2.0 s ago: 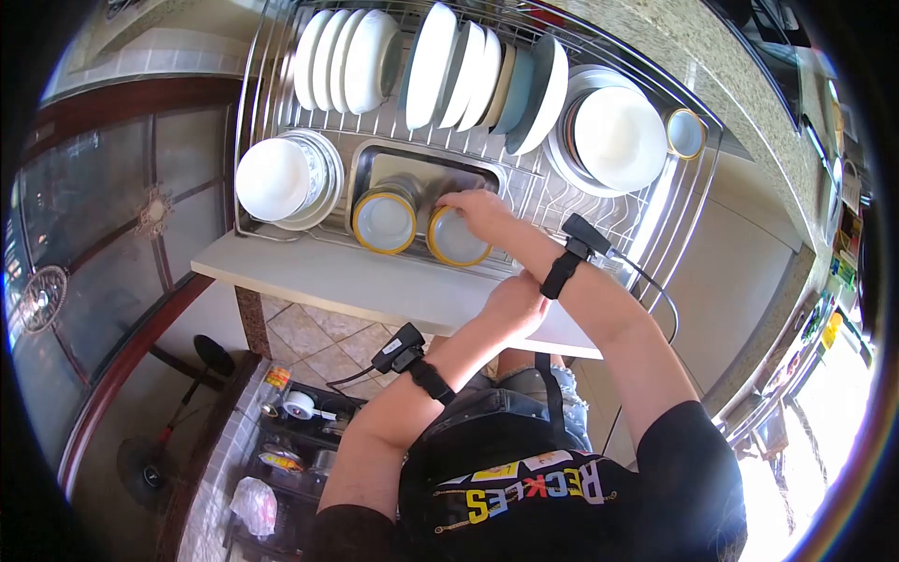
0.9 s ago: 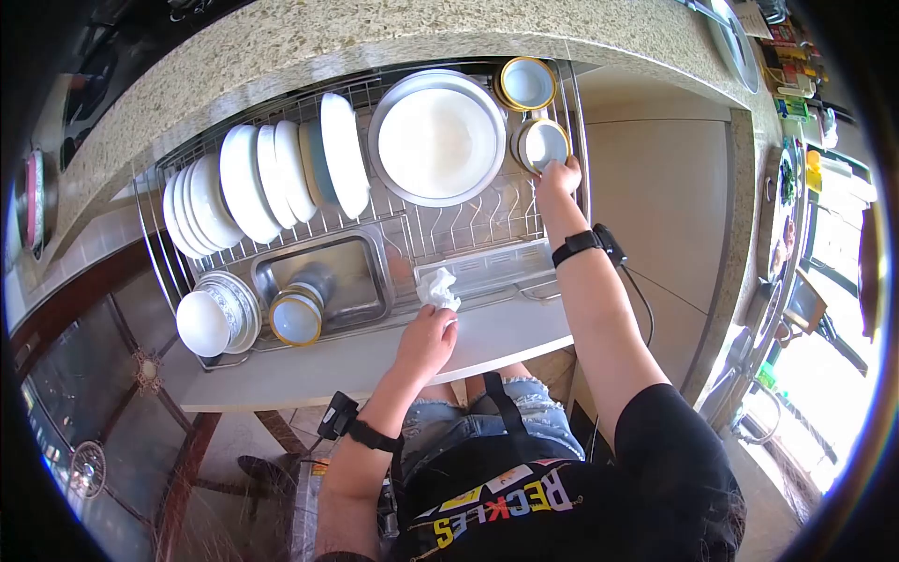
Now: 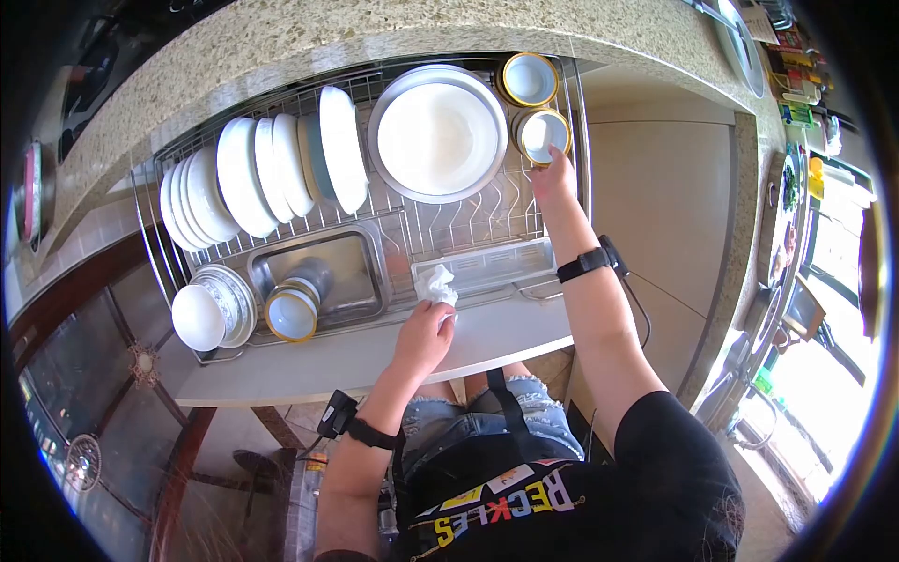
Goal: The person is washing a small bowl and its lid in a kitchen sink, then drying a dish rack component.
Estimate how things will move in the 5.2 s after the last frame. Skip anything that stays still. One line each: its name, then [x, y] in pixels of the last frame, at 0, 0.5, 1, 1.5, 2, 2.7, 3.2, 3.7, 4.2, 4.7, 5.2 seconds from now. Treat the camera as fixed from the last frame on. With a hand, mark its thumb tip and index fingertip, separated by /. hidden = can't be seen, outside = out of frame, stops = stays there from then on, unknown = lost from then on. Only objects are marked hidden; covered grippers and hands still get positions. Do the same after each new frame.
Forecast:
stack of small yellow-rimmed bowls: [294, 309] [294, 309] [294, 309] [293, 313] [297, 309] [533, 231] [555, 194] stops
crumpled white paper towel: [435, 284] [434, 284] [431, 291] hidden hidden [442, 287] [447, 286] [449, 285] [463, 293] [487, 308] [574, 243]
left hand: [451, 317]/[451, 310] [450, 315]/[450, 309] [458, 322]/[456, 311] [484, 334]/[475, 298] [468, 335]/[458, 300] [461, 321]/[460, 313] [461, 320]/[461, 313] [461, 319]/[459, 312] [467, 315]/[471, 306] [461, 338]/[461, 303] [439, 348]/[447, 333]
right hand: [541, 147]/[545, 140] [552, 158]/[548, 171] [388, 266]/[383, 258] [294, 299]/[288, 270] [300, 285]/[289, 273] [545, 222]/[548, 216] [563, 201]/[560, 200] [560, 192]/[547, 195] [545, 216]/[542, 221] [496, 301]/[492, 292] [587, 235]/[582, 232]

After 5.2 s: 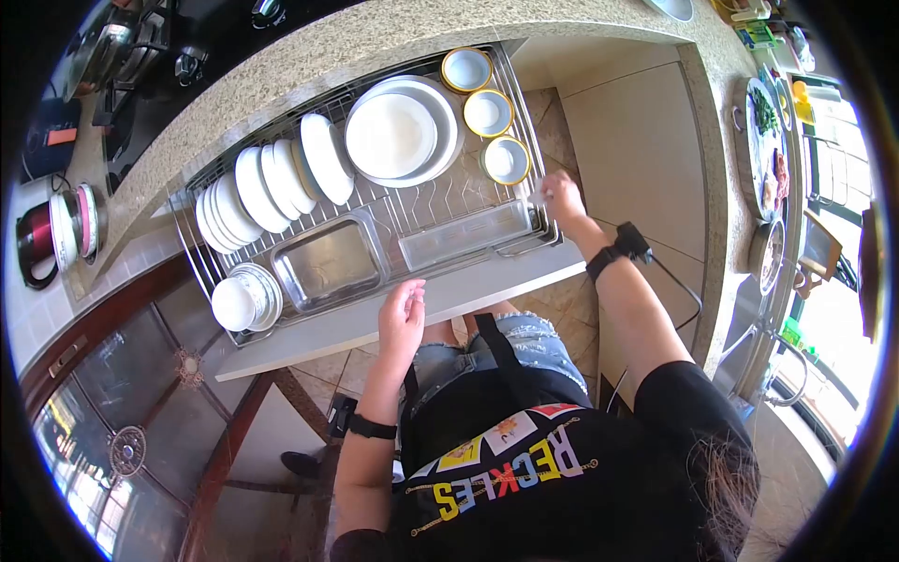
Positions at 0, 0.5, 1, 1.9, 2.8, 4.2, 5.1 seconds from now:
crumpled white paper towel: [538, 198] [570, 233] [554, 251] [521, 252] [380, 312] [435, 295] [414, 281]
left hand: [415, 292]/[419, 278] [404, 306]/[407, 293] [415, 321]/[407, 305] [418, 325]/[407, 313] [419, 319]/[378, 312] [326, 350]/[303, 320] [329, 347]/[304, 316]
right hand: [549, 189]/[543, 187] [574, 229]/[568, 222] [553, 246]/[556, 242] [531, 255]/[532, 252] [413, 308]/[404, 303] [442, 292]/[440, 290] [431, 308]/[415, 307]

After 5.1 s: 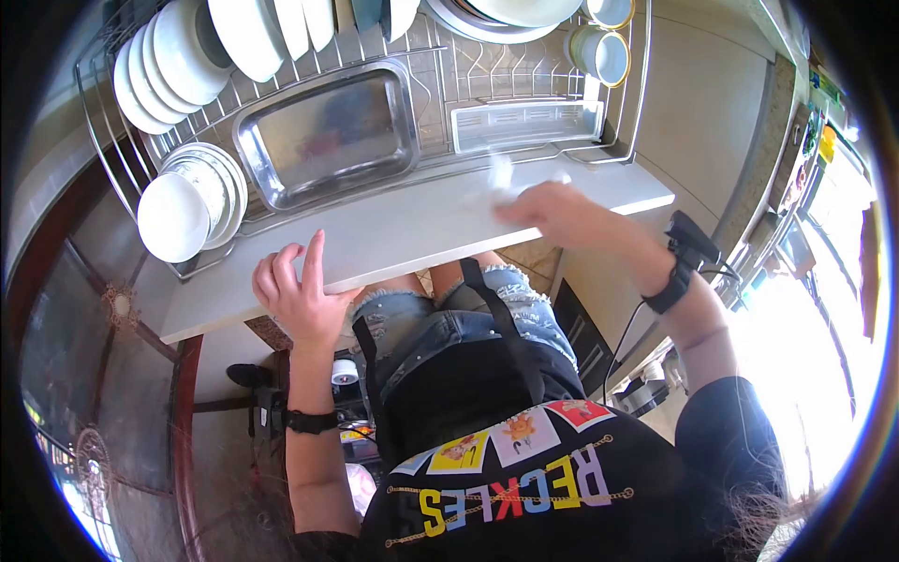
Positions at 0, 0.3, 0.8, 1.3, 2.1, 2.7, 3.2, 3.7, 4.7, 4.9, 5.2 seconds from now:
crumpled white paper towel: [503, 178] [493, 187] [495, 151] [411, 165] [452, 221] [516, 156] [495, 160] [465, 172] [461, 181] [498, 166] [492, 167]
left hand: [353, 276]/[319, 230] [350, 277]/[320, 231] [345, 271]/[319, 231] [358, 273]/[326, 238] [423, 224]/[425, 193] [405, 274]/[389, 231] [386, 276]/[383, 241] stops
right hand: [527, 222]/[500, 215] [529, 213]/[509, 211] [523, 194]/[513, 197] [435, 205]/[409, 202] [438, 197]/[418, 213] [527, 161]/[524, 158] [512, 168]/[505, 167] [485, 180]/[479, 182] [474, 164]/[472, 165] [510, 169]/[506, 164] [498, 164]/[497, 158]

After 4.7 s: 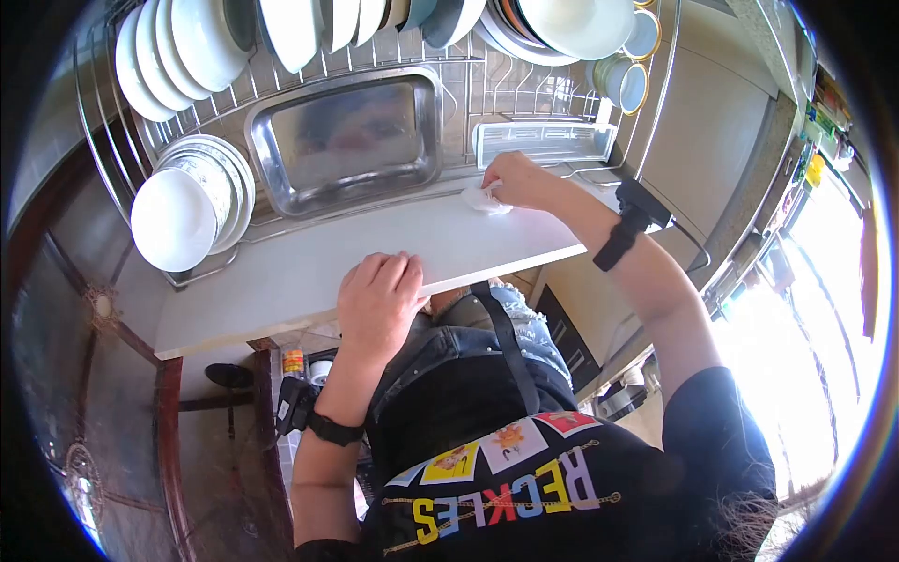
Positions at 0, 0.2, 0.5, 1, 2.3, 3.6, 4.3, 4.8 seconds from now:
crumpled white paper towel: [485, 198] [516, 183] [510, 183] [507, 186] [552, 174] [444, 246] [479, 241] hidden
right hand: [500, 182]/[496, 182] [529, 188]/[524, 182] [517, 182]/[515, 175] [516, 183]/[513, 176] [545, 175]/[547, 179] [463, 250]/[461, 229] [488, 243]/[491, 224] [474, 250]/[476, 233]

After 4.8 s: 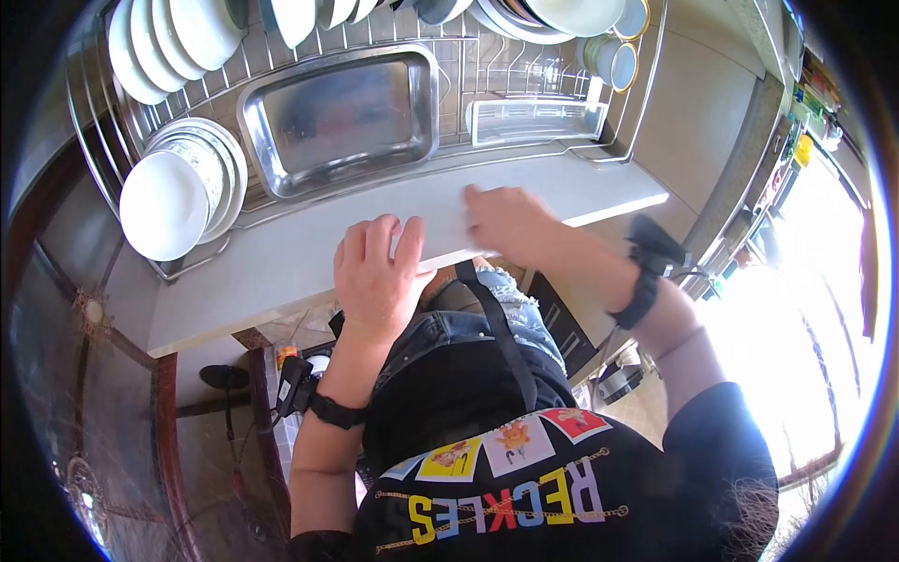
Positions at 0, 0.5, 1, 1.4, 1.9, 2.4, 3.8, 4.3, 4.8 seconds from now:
crumpled white paper towel: hidden hidden hidden hidden [456, 196] [450, 160] hidden hidden hidden
right hand: [476, 222]/[477, 205] [547, 171]/[551, 161] [499, 179]/[505, 172] [540, 172]/[545, 164] [473, 195]/[475, 177] [465, 161]/[469, 149] [503, 164]/[506, 157] [503, 162]/[505, 160] [534, 163]/[539, 157]

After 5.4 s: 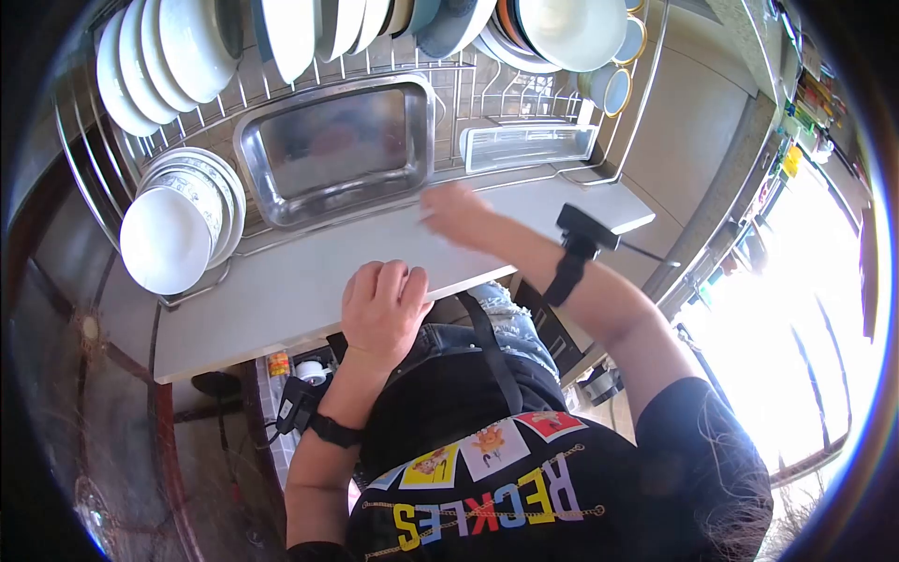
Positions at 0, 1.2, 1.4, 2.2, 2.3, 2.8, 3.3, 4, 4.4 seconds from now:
crumpled white paper towel: [417, 214] [444, 241] [470, 213] [279, 243] [257, 253] [281, 241] [339, 225] [277, 245] [253, 247]
left hand: [419, 292]/[418, 272] [436, 255]/[414, 223] [453, 286]/[415, 232] [250, 351]/[214, 325] [239, 356]/[201, 328] [239, 360]/[203, 326] [240, 351]/[203, 325] stops
right hand: [426, 219]/[431, 213] [453, 258]/[448, 231] [476, 216]/[473, 204] [304, 243]/[299, 237] [271, 256]/[269, 251] [288, 246]/[284, 243] [343, 228]/[344, 224] [290, 245]/[287, 244] [277, 254]/[271, 251]

